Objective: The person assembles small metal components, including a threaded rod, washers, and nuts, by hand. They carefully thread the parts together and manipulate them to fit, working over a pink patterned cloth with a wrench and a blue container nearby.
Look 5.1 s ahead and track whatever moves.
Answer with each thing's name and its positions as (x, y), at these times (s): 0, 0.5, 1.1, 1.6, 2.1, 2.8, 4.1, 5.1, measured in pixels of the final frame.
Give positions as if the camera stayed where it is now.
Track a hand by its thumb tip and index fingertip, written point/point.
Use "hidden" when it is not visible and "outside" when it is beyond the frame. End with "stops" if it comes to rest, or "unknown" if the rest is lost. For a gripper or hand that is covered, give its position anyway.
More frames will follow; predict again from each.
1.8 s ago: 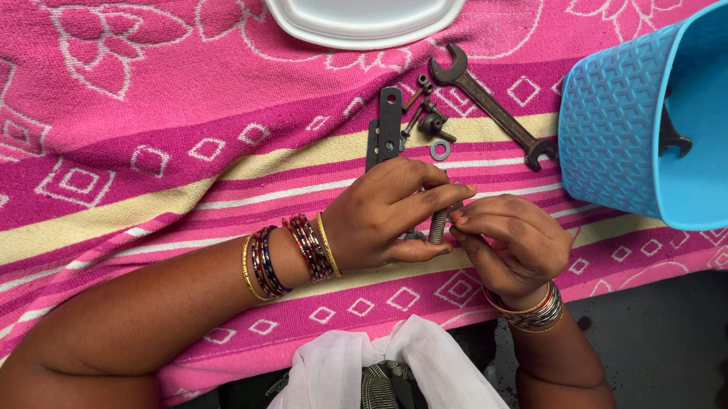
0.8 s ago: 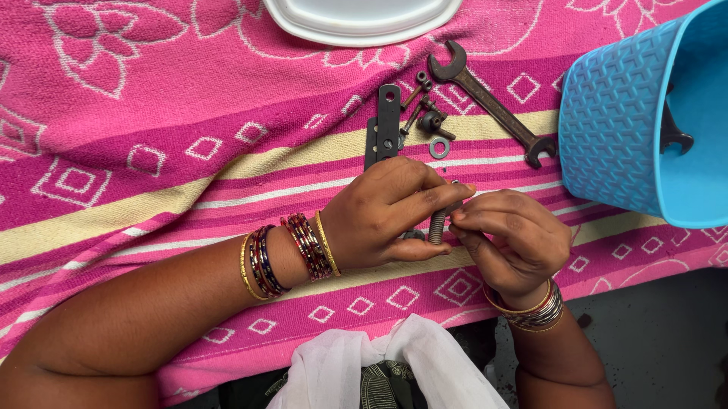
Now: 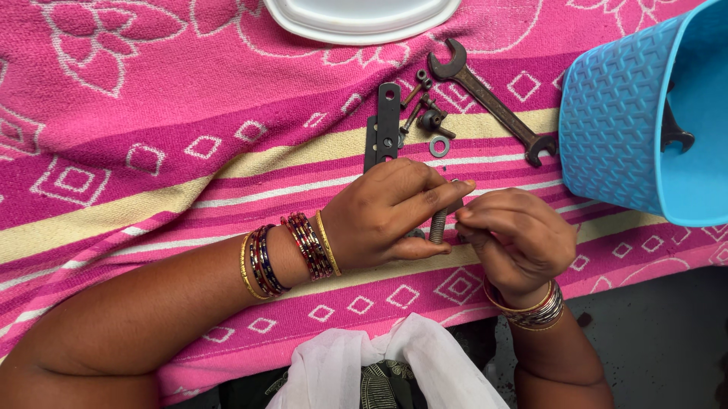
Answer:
large threaded hex bolt: (439, 222) (438, 223) (441, 224) (442, 221) (438, 221) (452, 217) (439, 199) (434, 226)
left hand: (444, 255)/(469, 183) (443, 260)/(466, 186) (446, 261)/(471, 181) (444, 262)/(453, 188) (444, 257)/(453, 192) (449, 252)/(461, 180) (438, 226)/(447, 162) (429, 231)/(453, 210)
right hand: (460, 218)/(469, 209) (458, 219)/(465, 211) (459, 215)/(470, 210) (457, 219)/(464, 213) (476, 212)/(485, 209) (463, 221)/(447, 209) (457, 219)/(466, 214) (457, 202)/(462, 174)

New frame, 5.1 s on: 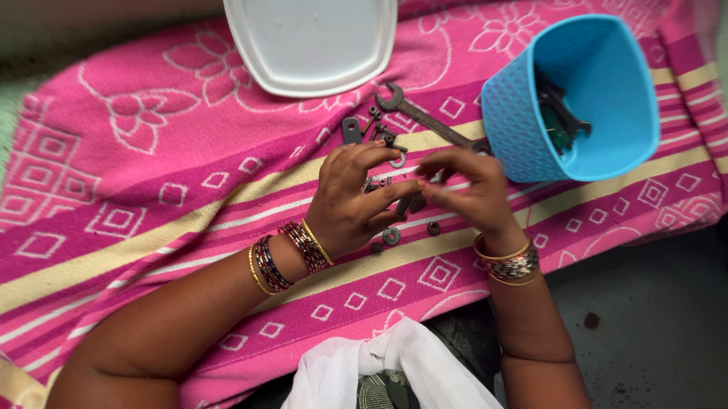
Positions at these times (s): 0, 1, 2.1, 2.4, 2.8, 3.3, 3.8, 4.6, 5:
large threaded hex bolt: (404, 204) hidden (398, 164) (394, 161) (397, 162) (651, 69) hidden hidden hidden
small square metal plate with hole: (417, 203) (417, 203) (417, 203) (417, 203) (417, 203) (417, 203) (417, 203) (417, 203) (416, 176)
left hand: (403, 213)/(415, 186) (412, 200)/(408, 151) (386, 173)/(387, 156) (385, 174)/(387, 156) (390, 177)/(377, 187) (367, 166)/(403, 147) (391, 170)/(405, 158) (383, 173)/(396, 164) (383, 168)/(397, 157)
right hand: (423, 188)/(423, 166) (441, 150)/(452, 140) (429, 154)/(412, 153) (424, 145)/(407, 149) (398, 172)/(395, 160) (636, 92)/(648, 88) (582, 92)/(580, 76) (445, 200)/(457, 194) (424, 176)/(424, 163)

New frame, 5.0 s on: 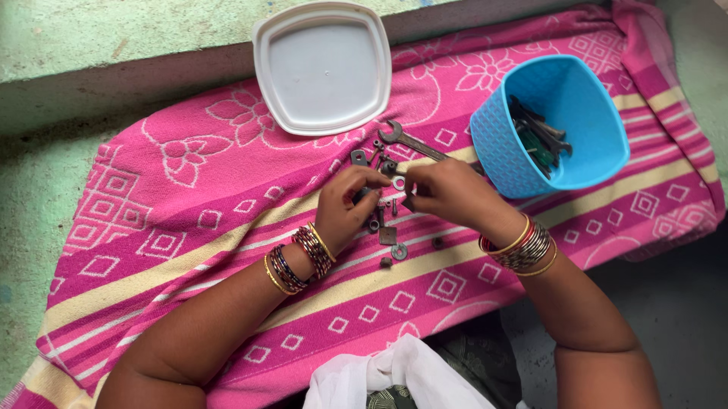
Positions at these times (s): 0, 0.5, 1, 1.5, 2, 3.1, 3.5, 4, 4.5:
small square metal plate with hole: (409, 203) (381, 183) (380, 185) (378, 187) (376, 184) (377, 192) (374, 190) (380, 188) (380, 183)
left hand: (376, 193)/(385, 183) (379, 192)/(378, 167) (377, 191)/(375, 168) (372, 190)/(377, 167) (369, 187)/(370, 171) (376, 198)/(375, 189) (376, 199)/(379, 176) (377, 202)/(383, 173) (378, 193)/(377, 166)
right hand: (413, 199)/(412, 190) (394, 182)/(391, 175) (388, 191)/(390, 175) (392, 183)/(392, 179) (389, 183)/(382, 174) (383, 186)/(385, 186) (380, 193)/(383, 188) (384, 194)/(378, 189) (387, 187)/(383, 186)

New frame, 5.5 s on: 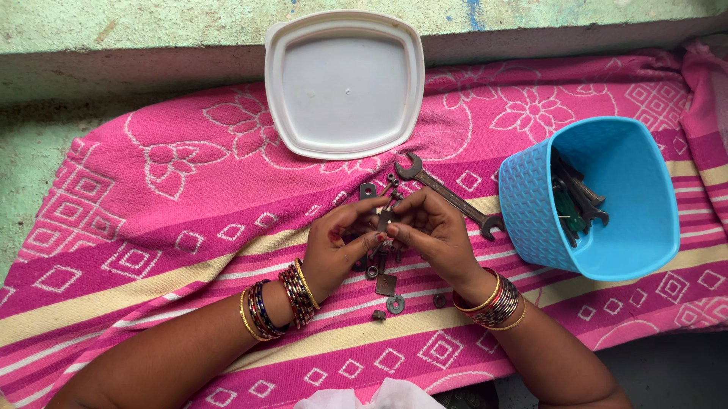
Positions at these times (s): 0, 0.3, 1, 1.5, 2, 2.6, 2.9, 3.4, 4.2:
small square metal plate with hole: (384, 220) (386, 220) (387, 225) (393, 233) (394, 233) (391, 233) stops
left hand: (382, 236)/(386, 203) (376, 233)/(384, 210) (377, 233)/(387, 214) (384, 244)/(389, 228) (383, 236)/(385, 231) (381, 231)/(375, 231) (379, 229)/(368, 243) (375, 232)/(366, 245) (380, 231)/(377, 250)
right hand: (395, 228)/(399, 211) (392, 230)/(399, 214) (386, 237)/(399, 220) (399, 225)/(393, 218) (400, 226)/(386, 221) (386, 247)/(380, 221) (387, 242)/(389, 222) (403, 225)/(386, 217) (406, 224)/(405, 237)

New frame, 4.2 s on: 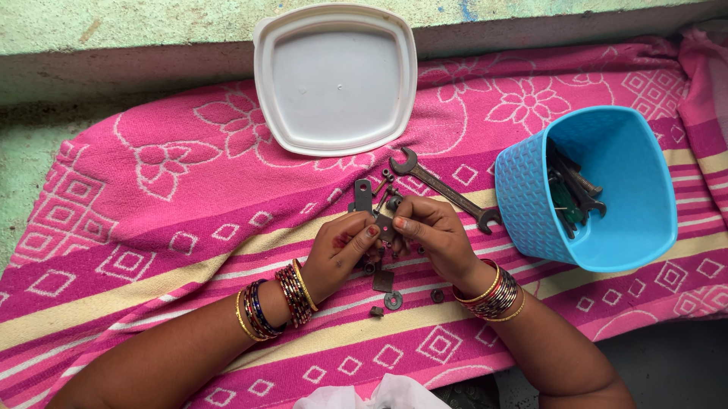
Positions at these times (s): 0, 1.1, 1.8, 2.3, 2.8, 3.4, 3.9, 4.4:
small square metal plate with hole: (384, 225) (382, 223) (377, 228) (376, 234) (380, 229) (382, 241) (380, 230) (384, 224)
left hand: (374, 228)/(372, 247) (389, 253)/(369, 243) (372, 226)/(371, 238) (367, 225)/(367, 239) (369, 220)/(371, 236) (380, 235)/(370, 233) (381, 240)/(374, 233) (372, 225)/(373, 240)
right hand: (401, 220)/(400, 233) (379, 234)/(380, 217) (374, 247)/(373, 215) (384, 242)/(374, 218) (393, 232)/(381, 220) (391, 234)/(394, 245) (390, 225)/(394, 237) (383, 236)/(384, 224)

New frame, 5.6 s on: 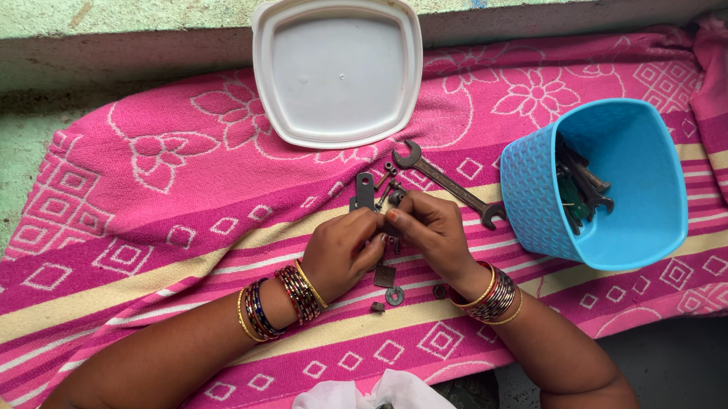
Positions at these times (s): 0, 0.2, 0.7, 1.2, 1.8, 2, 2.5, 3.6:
small square metal plate with hole: (388, 226) (383, 223) (382, 224) (388, 222) (425, 173) (436, 174) (449, 172) hidden
left hand: (384, 240)/(378, 229) (381, 238)/(380, 223) (379, 225)/(374, 225) (380, 228)/(378, 222) (381, 259)/(399, 243) (366, 222)/(377, 213) (397, 270)/(400, 262) (387, 268)/(394, 253)
right hand: (392, 215)/(399, 227) (386, 215)/(396, 223) (380, 231)/(389, 217) (394, 210)/(391, 212) (432, 177)/(437, 170) (441, 175)/(448, 170) (453, 173)/(459, 171) (603, 140)/(596, 131)

